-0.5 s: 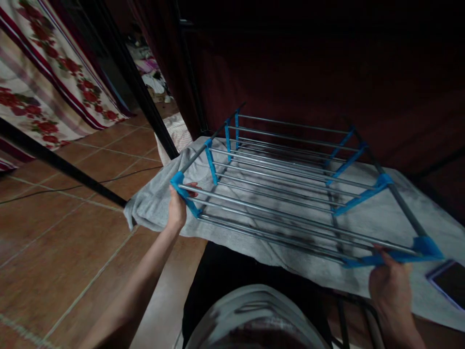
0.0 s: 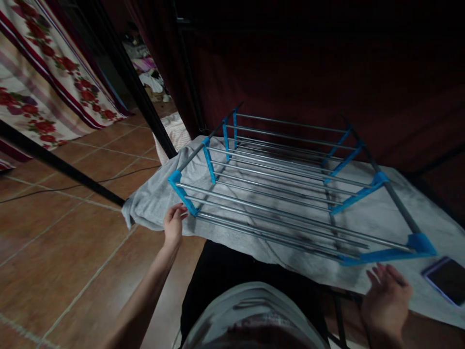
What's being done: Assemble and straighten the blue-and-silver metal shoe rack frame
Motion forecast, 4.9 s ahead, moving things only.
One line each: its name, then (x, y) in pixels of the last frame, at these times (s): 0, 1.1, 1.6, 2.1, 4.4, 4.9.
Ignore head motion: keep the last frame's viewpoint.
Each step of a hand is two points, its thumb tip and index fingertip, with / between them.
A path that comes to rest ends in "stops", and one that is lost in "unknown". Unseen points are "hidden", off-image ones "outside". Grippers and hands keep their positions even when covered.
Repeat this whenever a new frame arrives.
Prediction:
blue-and-silver metal shoe rack: (282, 192) (280, 190) (266, 178) stops
left hand: (181, 208)/(183, 206) (198, 216)/(198, 212) (203, 213)/(198, 217) (204, 212)/(201, 211) unknown
right hand: (369, 277)/(366, 270) (270, 242)/(265, 236) (266, 239)/(263, 234) (268, 244)/(261, 231) (369, 258)/(351, 245) (366, 257)/(351, 245)

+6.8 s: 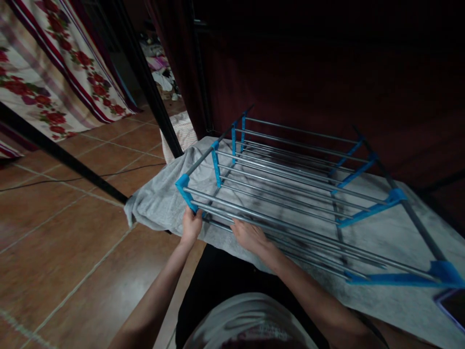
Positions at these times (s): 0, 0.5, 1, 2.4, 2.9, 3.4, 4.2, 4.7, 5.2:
right hand: (233, 227)/(232, 225) (194, 214)/(196, 209) (193, 214)/(197, 210) unknown

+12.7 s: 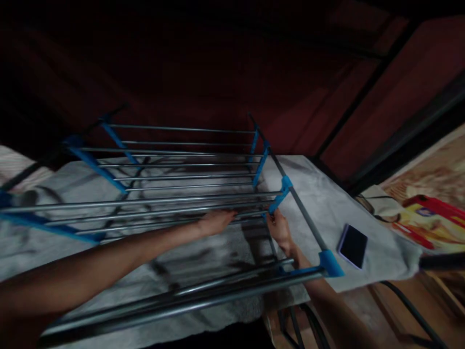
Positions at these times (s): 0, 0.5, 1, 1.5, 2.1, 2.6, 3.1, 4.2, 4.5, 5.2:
blue-and-silver metal shoe rack: (185, 202) (181, 212) (160, 225) (162, 225) (160, 228) (168, 229) (177, 223) (180, 219) stops
left hand: (234, 219)/(238, 216) (137, 250)/(157, 240) outside (183, 341)/(215, 323) (219, 302)/(229, 280) (251, 289)/(257, 279) (263, 285)/(273, 270) (261, 283)/(273, 269) (265, 282)/(274, 273) (270, 281)/(273, 269)
right hand: (267, 215)/(265, 209) (268, 217)/(267, 212) (280, 235)/(278, 226) (292, 268)/(288, 263) (303, 279)/(297, 265) (298, 276)/(293, 267) (297, 272)/(293, 262) stops

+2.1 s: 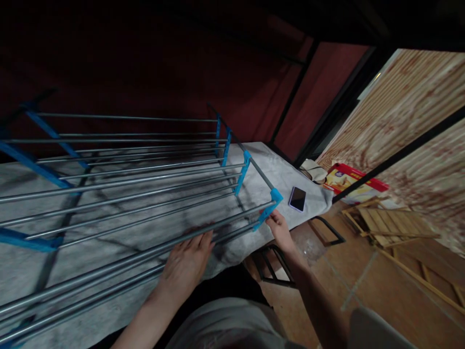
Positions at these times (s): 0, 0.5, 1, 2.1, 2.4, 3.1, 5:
blue-and-silver metal shoe rack: (149, 197) (156, 197) (162, 194) (162, 194) (162, 194) (160, 198) (146, 203)
left hand: (208, 246)/(213, 233) (230, 231)/(234, 227) (239, 227)/(244, 219) (237, 227)/(245, 220) (239, 226)/(245, 222) (243, 225)/(245, 220) outside

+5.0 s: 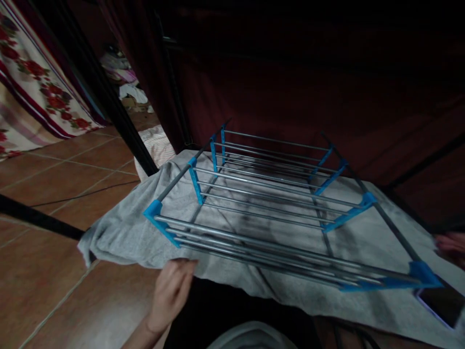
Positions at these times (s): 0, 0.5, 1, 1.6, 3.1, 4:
left hand: (188, 270)/(195, 265) (192, 207)/(193, 199) (204, 208)/(202, 206) stops

